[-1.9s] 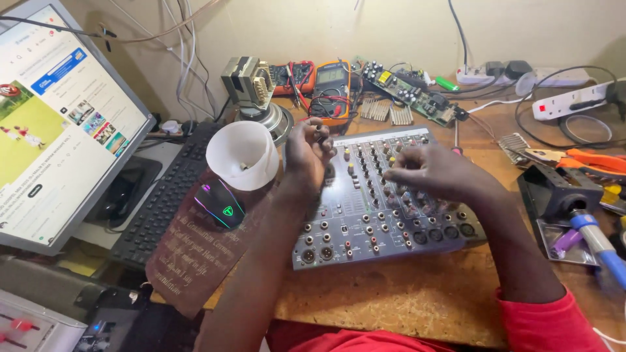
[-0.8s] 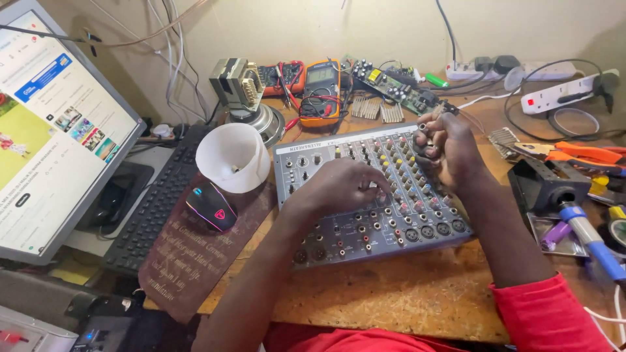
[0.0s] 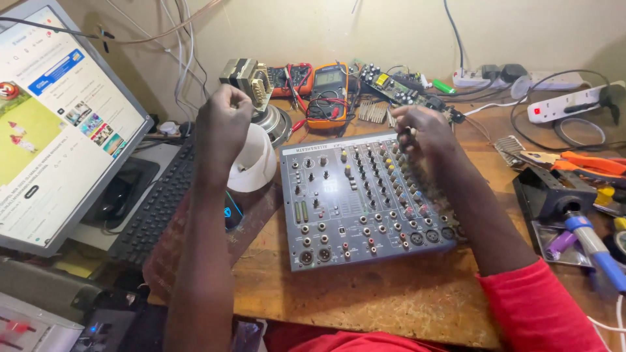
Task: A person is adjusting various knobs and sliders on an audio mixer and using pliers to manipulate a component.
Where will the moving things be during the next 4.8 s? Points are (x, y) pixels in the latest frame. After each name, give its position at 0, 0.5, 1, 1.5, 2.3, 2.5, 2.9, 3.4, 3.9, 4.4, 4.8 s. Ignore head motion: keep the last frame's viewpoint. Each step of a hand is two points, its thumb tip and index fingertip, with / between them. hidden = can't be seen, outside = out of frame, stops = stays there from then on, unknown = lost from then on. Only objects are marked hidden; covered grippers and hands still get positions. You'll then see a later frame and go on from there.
left hand: (245, 105)/(249, 106) (238, 152)/(235, 154) (328, 142)/(333, 138) (384, 151)/(386, 151) (386, 147)/(385, 148) (382, 155)/(391, 151) (388, 154)/(389, 151) (375, 125)/(373, 133) (386, 135)/(378, 151) (389, 160)/(397, 153) (392, 155)/(388, 157)
right hand: (400, 121)/(394, 114) (219, 121)/(216, 128) (353, 105)/(345, 98) (411, 143)/(404, 138) (397, 139)/(403, 144) (416, 117)/(412, 119) (403, 145)/(407, 147) (397, 152)/(402, 157) (444, 129)/(431, 125) (413, 152)/(412, 149) (400, 158)/(406, 159)

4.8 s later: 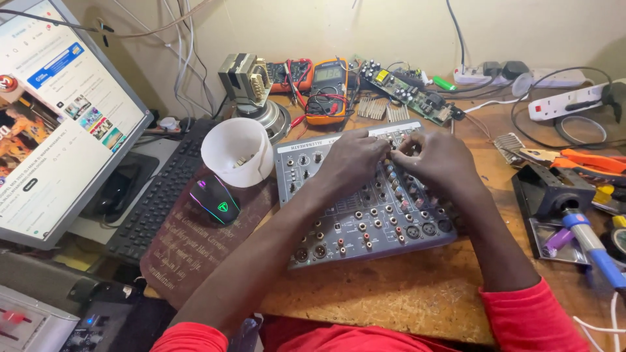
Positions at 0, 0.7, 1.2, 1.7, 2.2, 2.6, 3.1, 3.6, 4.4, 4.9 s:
left hand: (386, 150)/(383, 153) (375, 124)/(372, 138) (389, 148)/(388, 149) (382, 168)/(393, 163) (377, 134)/(374, 139) (389, 154)/(383, 161) (381, 166)/(378, 164) (383, 169)/(381, 164) (371, 141)/(367, 159) (368, 147)/(377, 150)
right hand: (394, 153)/(401, 154) (382, 156)/(400, 157) (394, 147)/(407, 151) (419, 141)/(416, 137) (391, 161)/(398, 160) (394, 159)/(398, 158) (392, 162)/(401, 166) (401, 154)/(404, 147) (396, 168)/(406, 169) (401, 156)/(409, 159)

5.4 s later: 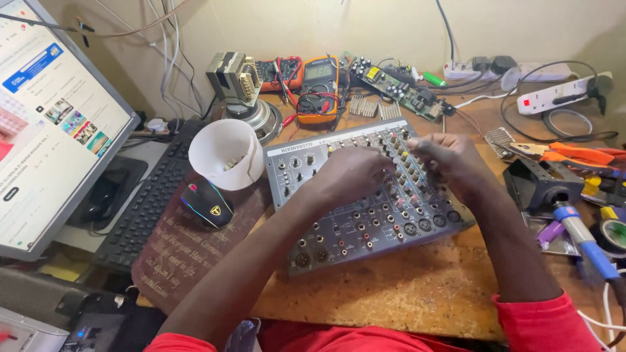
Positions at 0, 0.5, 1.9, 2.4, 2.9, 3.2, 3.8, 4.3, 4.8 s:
left hand: (384, 169)/(392, 170) (342, 100)/(349, 95) (387, 192)/(399, 185) (392, 193)/(396, 187) (394, 149)/(400, 146) (386, 188)/(385, 174) (385, 184)/(384, 178) (402, 164)/(388, 171) (384, 163)/(385, 162)
right hand: (413, 145)/(414, 157) (386, 173)/(400, 174) (400, 173)/(406, 170) (397, 187)/(404, 182) (398, 183)/(404, 183) (415, 158)/(427, 177) (408, 170)/(406, 167) (398, 193)/(403, 185) (419, 159)/(427, 176)

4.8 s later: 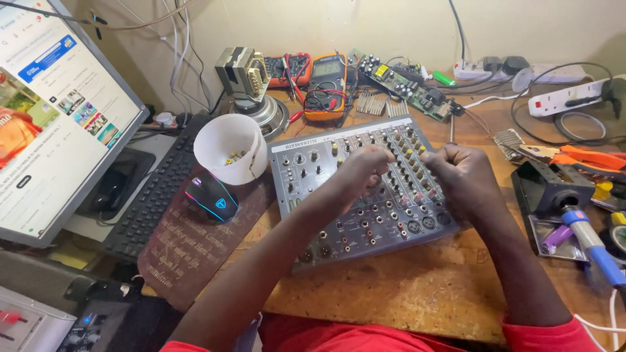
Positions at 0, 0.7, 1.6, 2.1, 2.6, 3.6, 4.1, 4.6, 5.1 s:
left hand: (391, 161)/(392, 160) (405, 180)/(406, 185) (407, 197)/(400, 199) (326, 119)/(335, 129) (221, 146)/(223, 142) (433, 199)/(435, 189) (447, 187)/(437, 180) (407, 146)/(414, 142) (223, 150)/(219, 142)
right hand: (427, 158)/(434, 175) (419, 199)/(416, 191) (437, 173)/(435, 173) (443, 143)/(439, 151) (195, 89)/(190, 99) (453, 188)/(451, 174) (447, 186)/(450, 181) (464, 123)/(458, 116) (215, 130)/(210, 120)

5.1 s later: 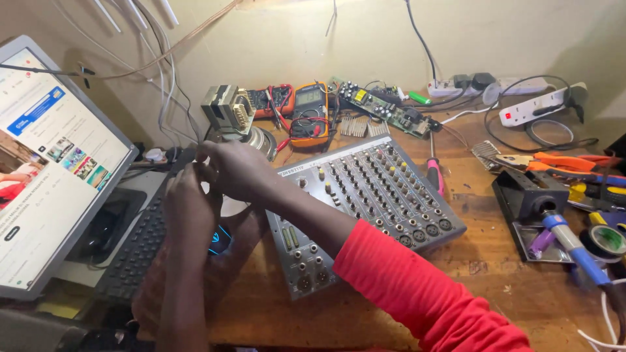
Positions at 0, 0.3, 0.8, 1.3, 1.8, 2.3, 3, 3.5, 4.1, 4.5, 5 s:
left hand: (213, 186)/(208, 178) (236, 172)/(227, 156) (405, 192)/(415, 188) (407, 185)/(409, 186) (406, 190)/(409, 192) (406, 185)/(409, 186) (393, 169)/(403, 169) (397, 185)/(405, 179) (395, 173)/(398, 172) (377, 146)/(380, 155) (392, 169)/(399, 166)
right hand: (203, 169)/(199, 159) (297, 149)/(291, 142) (426, 199)/(427, 187) (416, 191)/(427, 191) (417, 196)/(424, 189) (434, 171)/(431, 168) (415, 187)/(419, 187) (438, 169)/(438, 177) (402, 199)/(410, 188) (444, 166)/(442, 178) (401, 180)/(413, 178)

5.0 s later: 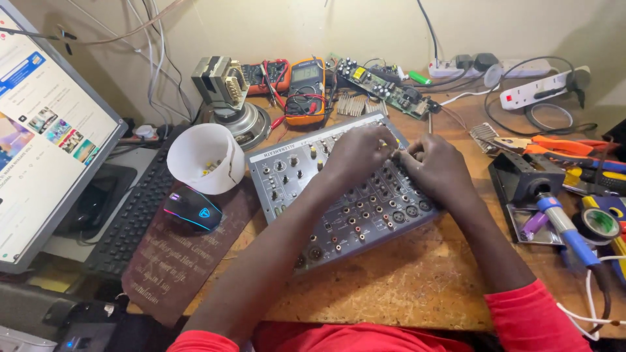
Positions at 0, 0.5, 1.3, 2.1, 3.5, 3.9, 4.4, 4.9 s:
left hand: (388, 146)/(395, 143) (387, 151)/(393, 149) (385, 150)/(391, 146) (410, 100)/(405, 107) (381, 143)/(382, 138) (381, 135)/(381, 138) (359, 133)/(365, 129) (365, 134)/(363, 135)
right hand: (397, 158)/(409, 157) (427, 131)/(426, 138) (401, 148)/(406, 147) (424, 131)/(417, 133) (391, 139)/(396, 137) (393, 142)/(397, 138) (391, 144)/(395, 140) (388, 141)/(395, 142)

